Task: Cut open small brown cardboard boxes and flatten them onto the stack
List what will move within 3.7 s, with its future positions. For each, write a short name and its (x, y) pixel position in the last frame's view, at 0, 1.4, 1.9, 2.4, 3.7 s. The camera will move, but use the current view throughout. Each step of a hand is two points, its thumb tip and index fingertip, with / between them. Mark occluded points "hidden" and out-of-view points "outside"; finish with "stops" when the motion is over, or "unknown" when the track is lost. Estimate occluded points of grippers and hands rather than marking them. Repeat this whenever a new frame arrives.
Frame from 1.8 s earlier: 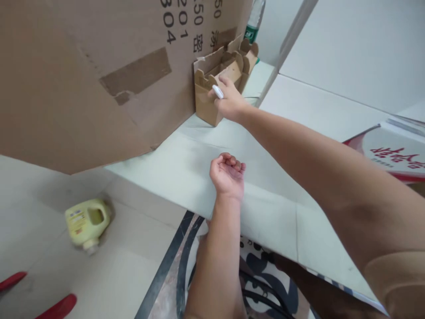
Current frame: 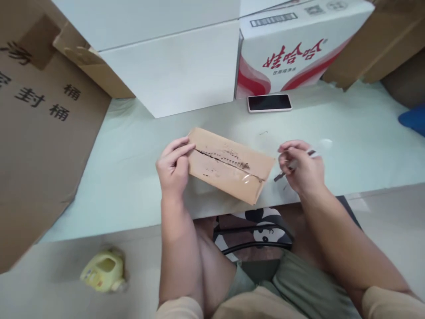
white utility knife: (294, 165) (321, 195) (317, 180) (302, 176) (338, 208)
small brown cardboard box: (229, 165) (231, 152) (231, 157) hidden (251, 150)
left hand: (182, 157)/(194, 147) (206, 159)/(210, 161) (206, 158)/(200, 149) unknown
right hand: (280, 151)/(278, 151) (310, 191)/(267, 170) (345, 157)/(280, 172) (300, 177)/(276, 169) (294, 194)/(291, 198)

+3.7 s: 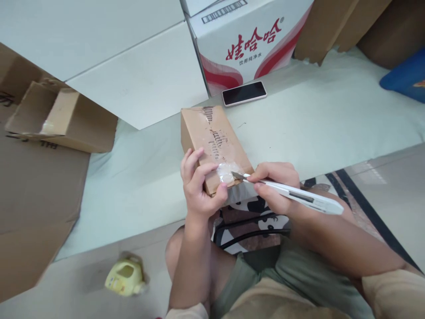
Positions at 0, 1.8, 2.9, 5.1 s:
white utility knife: (292, 193) (256, 167) (258, 165) (280, 153)
small brown cardboard box: (214, 148) (198, 136) (201, 146) (210, 162)
right hand: (255, 184)/(252, 190) (236, 165)/(242, 159) (237, 170)/(247, 154) (253, 153)/(256, 139)

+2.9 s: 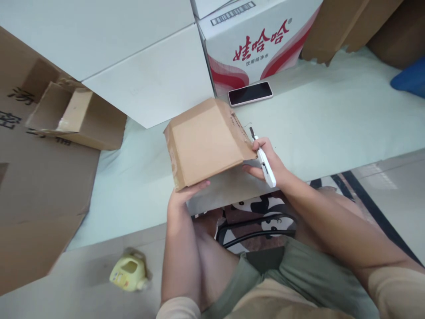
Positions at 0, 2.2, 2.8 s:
white utility knife: (264, 163) (286, 151) (298, 136)
small brown cardboard box: (208, 144) (216, 160) (208, 144)
left hand: (208, 182)/(201, 167) (178, 154)/(187, 157) (159, 155)/(175, 155)
right hand: (243, 168)/(253, 152) (259, 151)/(262, 137) (276, 128)/(279, 124)

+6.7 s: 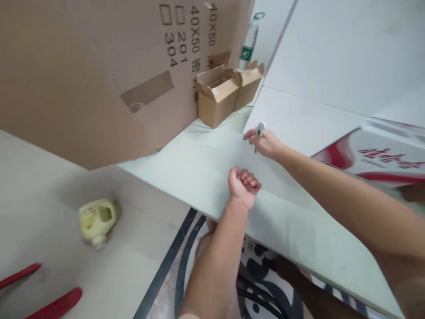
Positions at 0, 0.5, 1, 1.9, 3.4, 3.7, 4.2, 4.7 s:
white utility knife: (260, 133) (224, 94) (260, 124) (391, 233) (375, 251) (357, 252) (347, 226) (325, 218)
small brown cardboard box: (217, 97) (216, 99) (272, 190) (303, 189) (290, 183) (281, 182) (288, 183) (286, 181)
left hand: (240, 168)/(241, 181) (219, 160)/(219, 168) (225, 149)/(233, 148) (288, 165)/(279, 154) (265, 183)/(259, 192) (275, 177)/(285, 168) (288, 185)/(295, 176) (287, 186)/(295, 177)
right hand: (249, 140)/(244, 142) (213, 101)/(212, 106) unknown

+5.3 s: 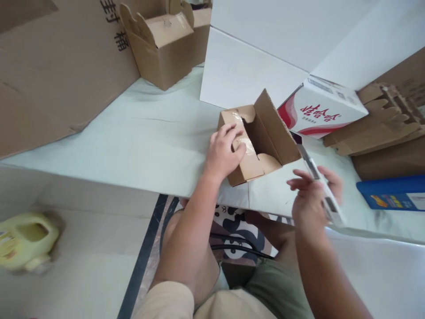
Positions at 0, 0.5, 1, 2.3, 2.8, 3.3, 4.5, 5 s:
white utility knife: (321, 185) (273, 175) (282, 173) (308, 183) (348, 211) (371, 219) outside outside
small brown cardboard box: (256, 142) (225, 140) (250, 140) (246, 154) (259, 167) (275, 185) outside outside
right hand: (319, 182)/(316, 174) (260, 171)/(269, 169) (262, 168)/(266, 159) (288, 172)/(288, 177) (322, 194)/(315, 199) (356, 213)/(340, 206) outside unknown

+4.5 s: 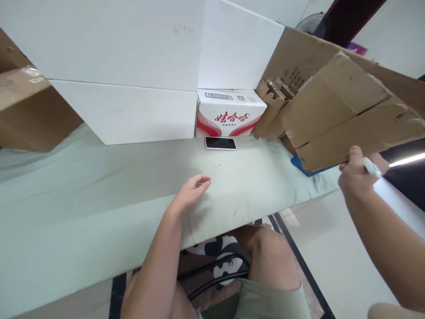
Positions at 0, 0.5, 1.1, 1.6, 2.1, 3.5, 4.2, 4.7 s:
white utility knife: (371, 167) (329, 144) (296, 126) (192, 149) hidden (213, 256) (218, 236) (204, 276)
small brown cardboard box: (349, 113) (313, 116) (284, 117) (284, 117) hidden hidden hidden hidden
small brown cardboard box: (33, 111) (33, 111) (33, 111) (33, 111) hidden (186, 196) (170, 184) (188, 191)
left hand: (212, 183)/(212, 182) (208, 183)/(210, 184) (203, 183)/(205, 183) (172, 190)/(178, 185) (86, 200)/(93, 201) (95, 201)/(99, 200) (87, 202)/(98, 192) (147, 206)/(156, 211)

